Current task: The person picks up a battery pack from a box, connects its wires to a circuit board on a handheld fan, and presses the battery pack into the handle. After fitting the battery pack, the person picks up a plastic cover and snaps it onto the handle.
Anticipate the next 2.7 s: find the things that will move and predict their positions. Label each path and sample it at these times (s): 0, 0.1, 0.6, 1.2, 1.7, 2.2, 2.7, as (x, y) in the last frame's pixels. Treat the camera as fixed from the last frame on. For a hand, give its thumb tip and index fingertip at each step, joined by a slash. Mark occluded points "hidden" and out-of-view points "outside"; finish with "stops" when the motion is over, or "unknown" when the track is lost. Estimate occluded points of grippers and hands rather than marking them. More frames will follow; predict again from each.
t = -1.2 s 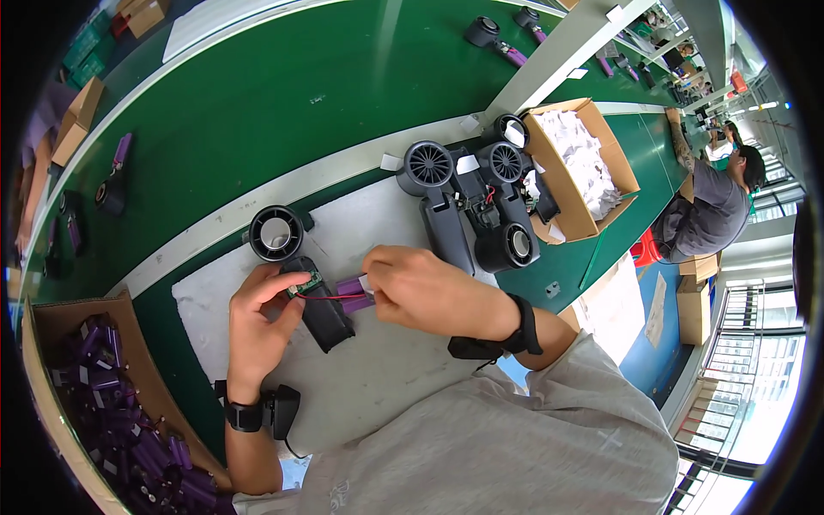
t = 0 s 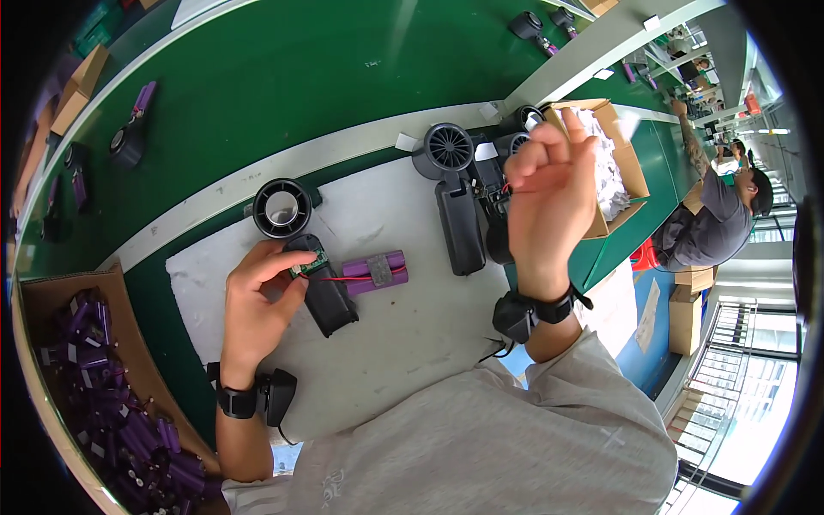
purple battery pack: (375, 272) (375, 272) (386, 288) (380, 318) (373, 295) (354, 307) (353, 304)
left hand: (298, 284)/(309, 256) (297, 284)/(309, 257) (309, 279)/(321, 250) (315, 284)/(323, 250) (322, 282)/(323, 249) (315, 282)/(326, 255) (313, 281)/(325, 253)
right hand: (523, 154)/(522, 150) (471, 176)/(468, 156) (388, 291)/(353, 262) (405, 363)/(335, 292) (389, 345)/(341, 262) (369, 338)/(329, 283) (372, 331)/(340, 296)

